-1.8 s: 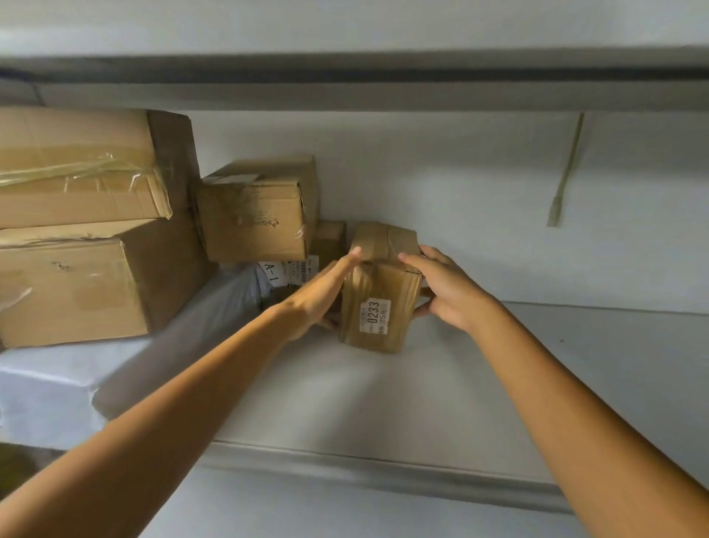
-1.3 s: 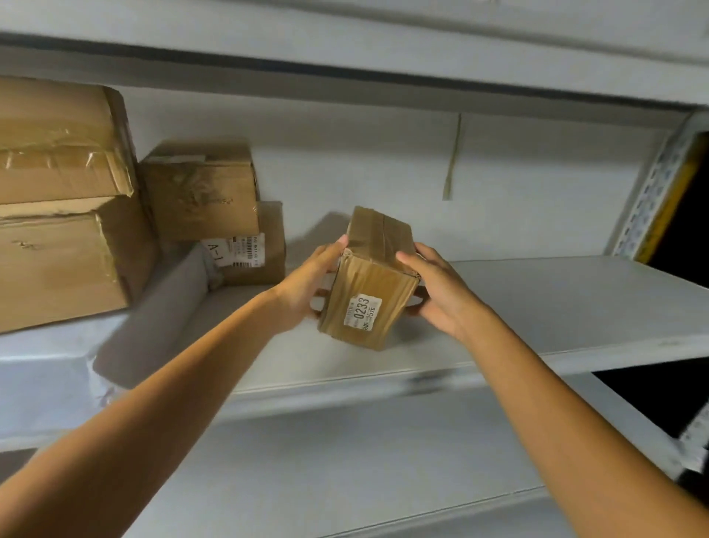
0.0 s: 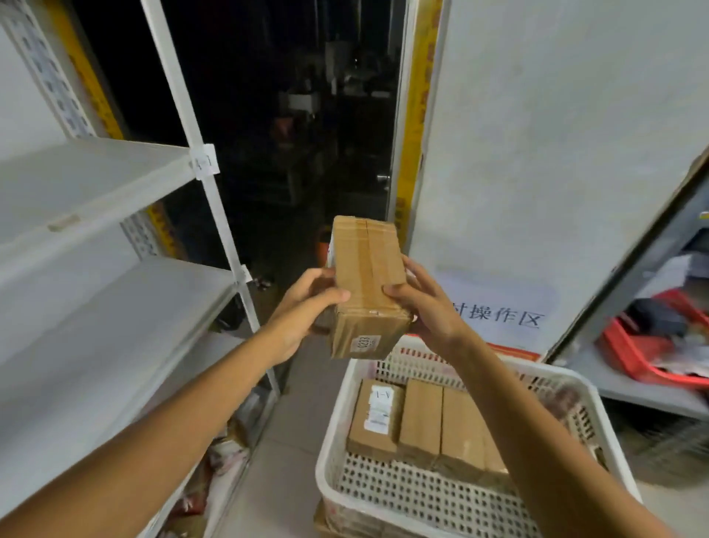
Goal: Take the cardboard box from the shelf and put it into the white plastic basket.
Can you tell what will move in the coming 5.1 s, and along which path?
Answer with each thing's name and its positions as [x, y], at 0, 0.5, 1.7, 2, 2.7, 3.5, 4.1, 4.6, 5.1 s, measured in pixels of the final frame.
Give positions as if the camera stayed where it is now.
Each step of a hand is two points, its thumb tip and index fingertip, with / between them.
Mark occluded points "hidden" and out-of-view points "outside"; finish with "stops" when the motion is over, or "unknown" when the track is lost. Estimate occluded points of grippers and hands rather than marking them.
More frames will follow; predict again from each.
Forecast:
narrow taped cardboard box with 0233 label: [368, 286] [488, 363] [429, 394] [393, 383] [378, 389] stops
left hand: [347, 294]/[342, 278] [473, 353]/[465, 326] [444, 411]/[417, 371] [405, 406]/[395, 356] [381, 412]/[394, 386] [392, 402]/[399, 377] [301, 321]/[301, 295] outside unknown
right hand: [382, 287]/[390, 255] [500, 360]/[514, 336] [448, 395]/[451, 375] [405, 389]/[410, 370] [382, 408]/[392, 385] [400, 396]/[409, 383] [327, 304]/[323, 279] outside unknown

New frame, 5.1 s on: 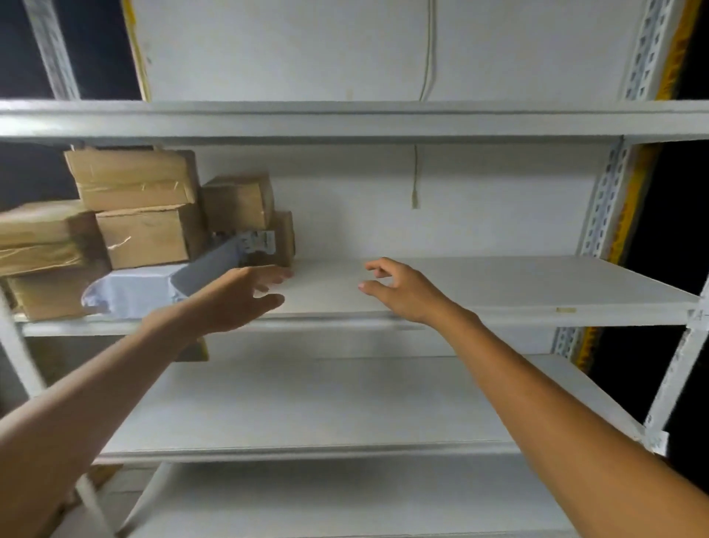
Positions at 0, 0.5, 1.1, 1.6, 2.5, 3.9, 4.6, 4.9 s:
plain brown cardboard box: [237, 203] [237, 203] [246, 203] [249, 203] [312, 216] outside outside outside
left hand: [282, 300]/[292, 274] [231, 256]/[236, 226] [240, 206]/[236, 176] [245, 202]/[247, 179] [299, 228]/[303, 206] outside outside outside
right hand: [359, 281]/[364, 266] [281, 242]/[284, 233] [261, 177]/[264, 185] [257, 177]/[258, 192] [329, 213]/[336, 208] outside unknown

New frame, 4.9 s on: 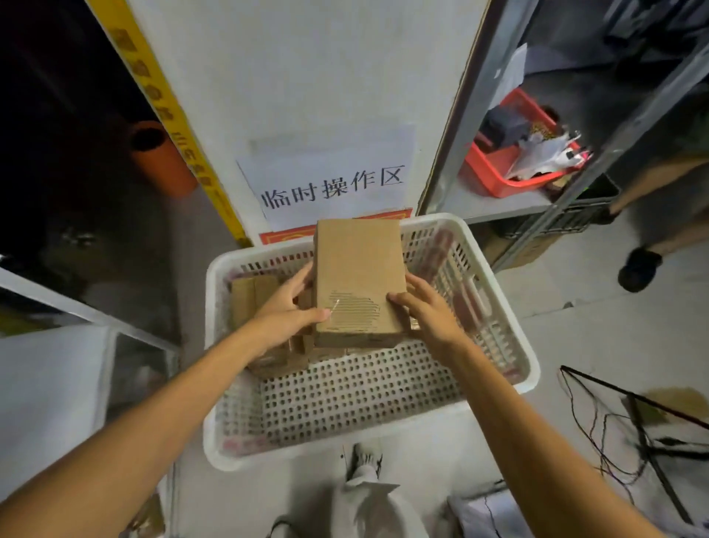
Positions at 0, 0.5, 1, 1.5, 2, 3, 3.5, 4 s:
plain brown cardboard box: [359, 282] [327, 290] [311, 296] [312, 297] [305, 314] hidden hidden hidden
left hand: [330, 312]/[314, 262] [318, 312]/[310, 279] [301, 336]/[304, 310] [309, 332]/[310, 307] [265, 332]/[270, 303] unknown
right hand: [392, 296]/[395, 274] [347, 299]/[351, 287] [329, 303]/[337, 289] [332, 307]/[342, 298] [311, 308]/[321, 281] unknown

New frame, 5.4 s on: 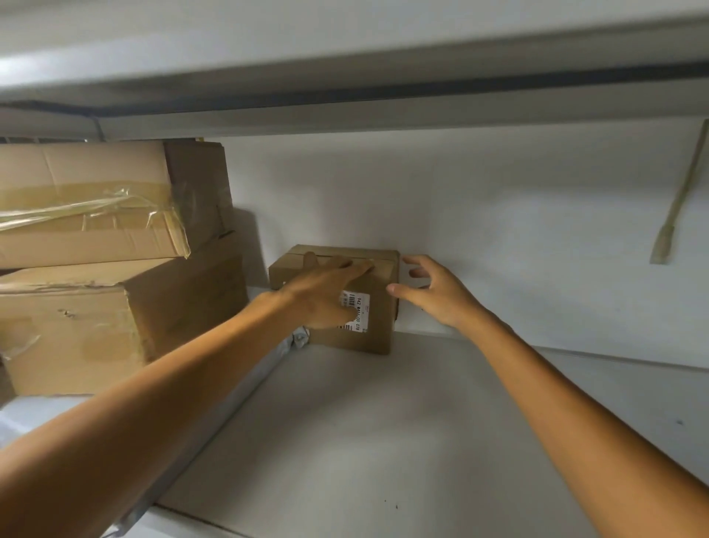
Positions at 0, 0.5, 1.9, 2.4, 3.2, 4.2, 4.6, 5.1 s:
cardboard box with A-1 label: [341, 300] [357, 303] [479, 382] outside hidden hidden hidden hidden
left hand: [348, 304]/[373, 253] [354, 290]/[361, 250] [430, 353]/[430, 295] outside unknown
right hand: [388, 286]/[397, 258] [393, 286]/[405, 256] [551, 409]/[608, 338] unknown

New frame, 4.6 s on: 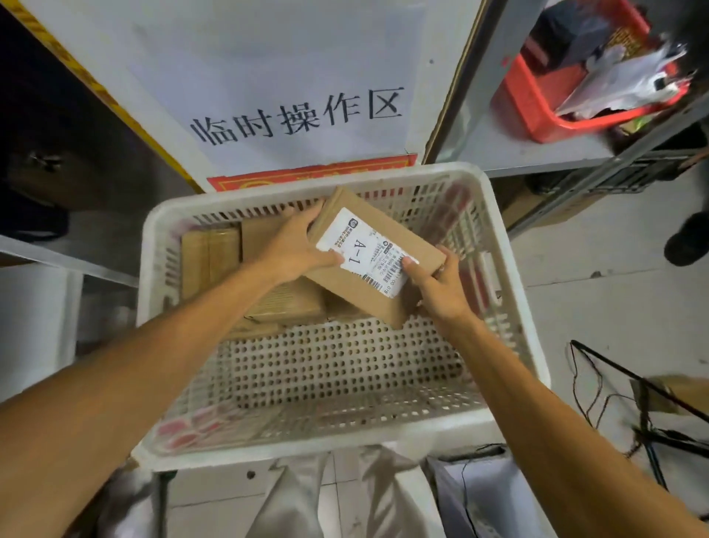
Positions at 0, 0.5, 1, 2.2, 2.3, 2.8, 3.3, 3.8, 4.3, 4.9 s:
cardboard box with A-1 label: [371, 256] [373, 260] [364, 262] [352, 260] [353, 259] [362, 259] stops
left hand: [346, 262]/[332, 199] [361, 237]/[368, 189] [355, 243]/[373, 200] [333, 267]/[342, 231] [333, 278]/[341, 241] [282, 312]/[295, 294] [68, 270]/[101, 240] unknown
right hand: [405, 260]/[427, 251] [400, 277]/[410, 286] [380, 283]/[383, 292] [371, 271]/[391, 267] [373, 272]/[392, 273] [349, 279]/[364, 267] [183, 232]/[217, 191] unknown

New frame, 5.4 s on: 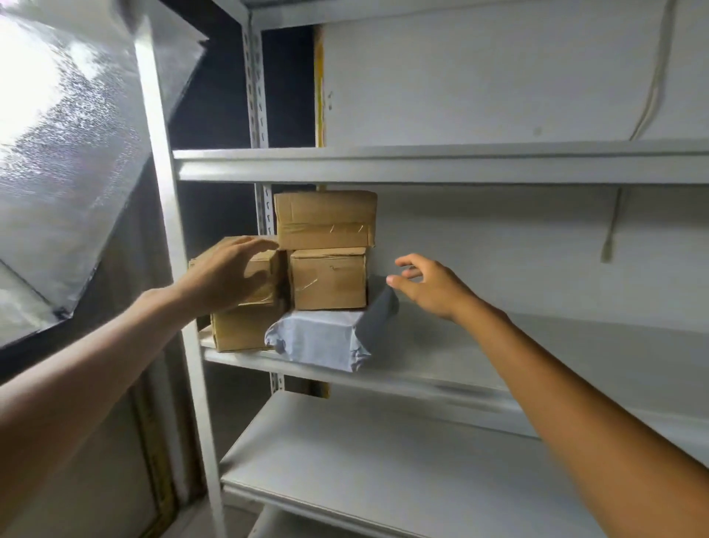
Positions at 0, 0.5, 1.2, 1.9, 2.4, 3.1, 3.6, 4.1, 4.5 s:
wide flat taped cardboard box: [326, 220] [326, 220] [327, 219] [457, 223] outside hidden hidden hidden hidden
left hand: [267, 271]/[280, 243] [286, 248]/[275, 212] [298, 230]/[287, 221] [417, 232]/[411, 220] [685, 272]/[693, 308] outside unknown
right hand: [387, 276]/[394, 263] [378, 236]/[386, 222] [356, 217]/[365, 210] [495, 226]/[496, 220] outside unknown

